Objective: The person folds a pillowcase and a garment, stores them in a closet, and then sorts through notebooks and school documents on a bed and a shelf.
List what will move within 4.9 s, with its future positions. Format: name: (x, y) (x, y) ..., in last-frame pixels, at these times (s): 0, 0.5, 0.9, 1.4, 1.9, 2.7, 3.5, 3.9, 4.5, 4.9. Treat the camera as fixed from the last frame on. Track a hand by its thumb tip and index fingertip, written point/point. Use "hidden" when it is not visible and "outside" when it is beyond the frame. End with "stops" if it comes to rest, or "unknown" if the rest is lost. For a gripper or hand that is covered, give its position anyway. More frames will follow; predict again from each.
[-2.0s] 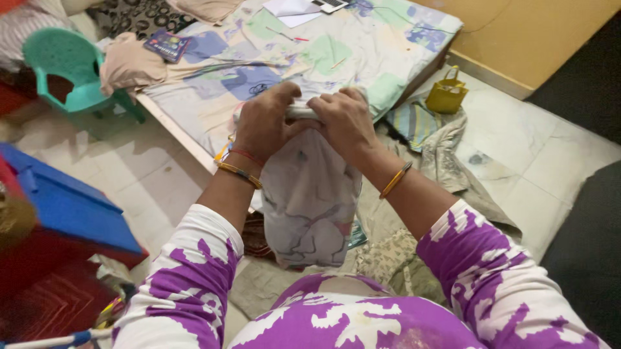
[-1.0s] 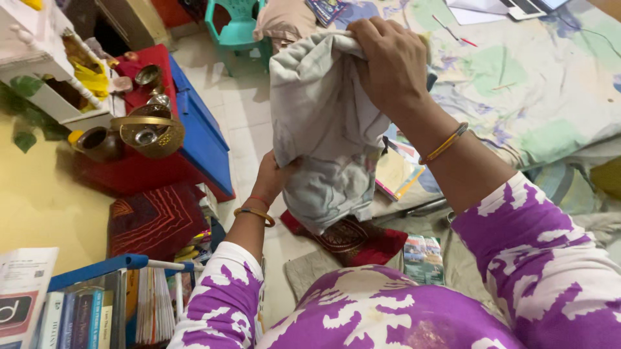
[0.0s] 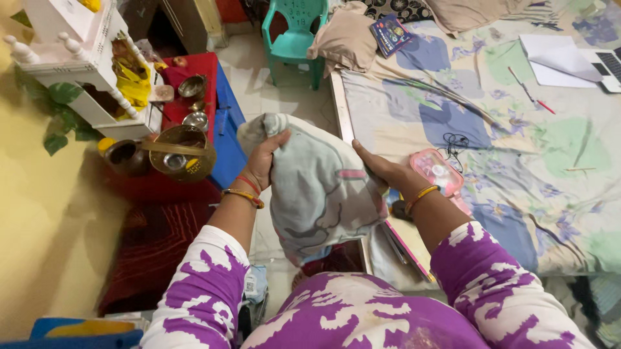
pale blue cartoon-print pillowcase: (315, 186) (293, 118) (315, 62) outside outside outside outside outside outside outside
left hand: (286, 133)/(295, 135) (262, 71)/(273, 70) (287, 43)/(283, 26) outside outside outside outside outside outside outside
right hand: (357, 144)/(361, 164) (340, 93)/(338, 102) (355, 29)/(362, 31) outside outside outside outside outside outside outside

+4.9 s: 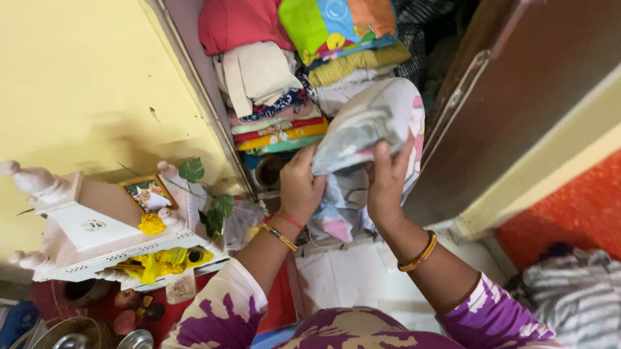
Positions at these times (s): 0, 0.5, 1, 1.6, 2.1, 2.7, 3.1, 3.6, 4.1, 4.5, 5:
pale blue cartoon-print pillowcase: (364, 145) (337, 129) (294, 48) outside (255, 45) (230, 33) (227, 34) (263, 4) (263, 4) hidden hidden
left hand: (322, 165)/(320, 140) (290, 119)/(288, 99) (230, 65)/(220, 41) (196, 2)/outside (223, 71)/(202, 34) (231, 100)/(221, 32) (222, 96)/(200, 41) (220, 93)/(196, 50) (250, 192)/(243, 184) (266, 337)/(239, 317) outside
right hand: (378, 147)/(396, 119) (365, 139)/(364, 130) (339, 53)/(330, 55) outside (300, 6)/outside (224, 48)/(235, 21) (232, 55)/(250, 23) (219, 81)/(204, 40) (245, 187)/(247, 177) (249, 323)/(251, 314) outside

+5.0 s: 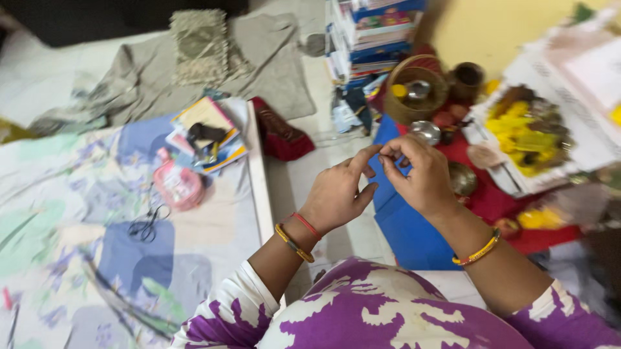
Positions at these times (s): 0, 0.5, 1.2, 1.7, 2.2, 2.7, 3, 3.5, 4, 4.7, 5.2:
small dark brown cloth: (206, 133) (206, 133) (206, 133) (206, 133) (204, 131) (202, 146) (200, 179) (204, 189) stops
tan notebook with pink spine: (206, 120) (206, 120) (206, 120) (206, 120) (206, 120) (206, 120) (206, 120) (210, 119) (200, 116) (197, 133) (174, 146)
clear pouch with yellow zipper: (206, 154) (206, 154) (206, 154) (206, 154) (206, 154) (206, 154) (206, 154) (206, 154) (206, 154) (210, 126) (208, 136)
left hand: (372, 189)/(377, 148) (279, 178)/(268, 148) (234, 132)/(218, 116) (211, 132)/(202, 130) (217, 138)/(209, 140) (211, 145)/(211, 154) (212, 166)/(220, 173) (214, 143)/(215, 152) (217, 137)/(204, 137) (196, 147)/(191, 150) (180, 159)/(176, 165)
right hand: (384, 160)/(388, 151) (280, 141)/(279, 134) (237, 101)/(236, 96) (232, 122)/(232, 120) (223, 143)/(217, 138) (215, 151)/(211, 148) (213, 166)/(209, 169) (234, 130)/(234, 117) (220, 124)/(222, 118) (226, 125)/(228, 127) (223, 145)/(226, 144)

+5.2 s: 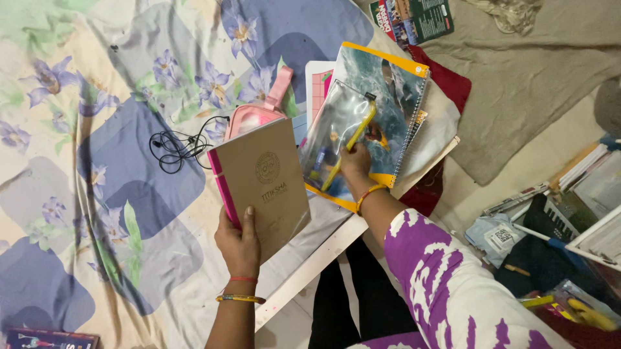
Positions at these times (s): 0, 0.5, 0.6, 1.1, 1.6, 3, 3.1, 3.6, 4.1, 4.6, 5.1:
tan notebook with pink spine: (262, 186) (249, 199) (238, 197) (267, 189) (255, 171) (224, 148) stops
clear pouch with yellow zipper: (338, 134) (248, 107) (244, 98) (217, 101) stops
orange-edged spiral notebooks: (378, 118) (378, 118) (378, 118) (361, 115) (365, 123) (369, 169) (369, 192) (345, 264) (358, 279) (323, 308) outside
left hand: (249, 207)/(239, 200) (229, 222)/(224, 218) (222, 223)/(219, 221) (251, 205)/(246, 205) (246, 194)/(243, 192) (342, 186)/(364, 148) (344, 183)/(370, 149) (348, 240)/(346, 215) (282, 286)/(283, 230) (238, 271)/(241, 237) (307, 325)/(303, 282)
right hand: (342, 148)/(346, 149) (286, 135)/(277, 135) (269, 134)/(265, 131) (361, 166)/(388, 155) (375, 172)/(384, 171) (377, 211)/(396, 187) (386, 223)/(400, 196) (401, 252)/(426, 207) (437, 227)/(394, 213) (367, 276)/(367, 243) (421, 298)/(403, 281)

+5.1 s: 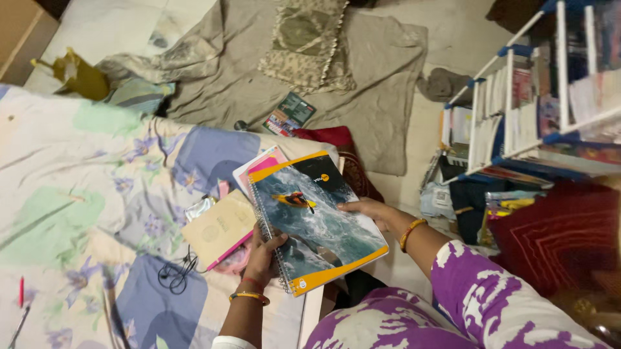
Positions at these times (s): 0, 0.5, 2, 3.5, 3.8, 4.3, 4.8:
orange-edged spiral notebooks: (316, 221) (383, 186) (503, 7) (561, 28) (563, 46) (546, 64) (530, 89)
left hand: (284, 237)/(275, 225) (356, 185)/(349, 163) outside outside (579, 13)/(582, 8) (553, 39)/(555, 39) (532, 68)/(542, 64)
right hand: (340, 208)/(336, 213) (412, 189)/(399, 194) (531, 18)/(508, 33) (575, 47)/(569, 59) (568, 69)/(563, 83) (552, 79)/(551, 93) (535, 106)/(530, 114)

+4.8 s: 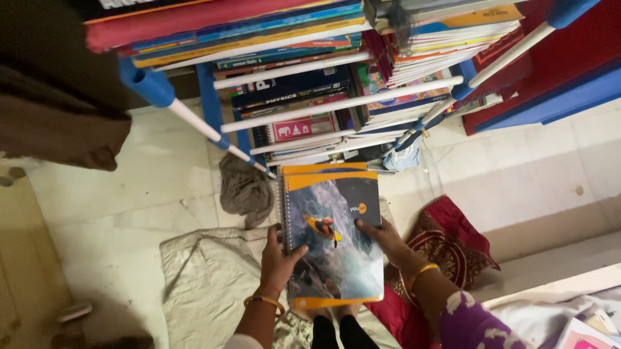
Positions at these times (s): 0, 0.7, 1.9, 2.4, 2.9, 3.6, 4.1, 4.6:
orange-edged spiral notebooks: (332, 236) (360, 270) (386, 291) (393, 289) (401, 223) (418, 158) (414, 131) (401, 111)
left hand: (305, 247)/(284, 227) (323, 269)/(314, 243) (354, 297)/(336, 268) (352, 297)/(335, 263) (365, 229)/(344, 198) (382, 156)/(363, 134) (381, 125)/(360, 113) (377, 137)/(354, 119)
right hand: (360, 223)/(359, 219) (382, 248)/(378, 246) (407, 259)/(404, 254) (422, 290)/(416, 264) (434, 232)/(433, 208) (475, 162)/(449, 163) (429, 160)/(418, 156) (402, 108)/(396, 109)

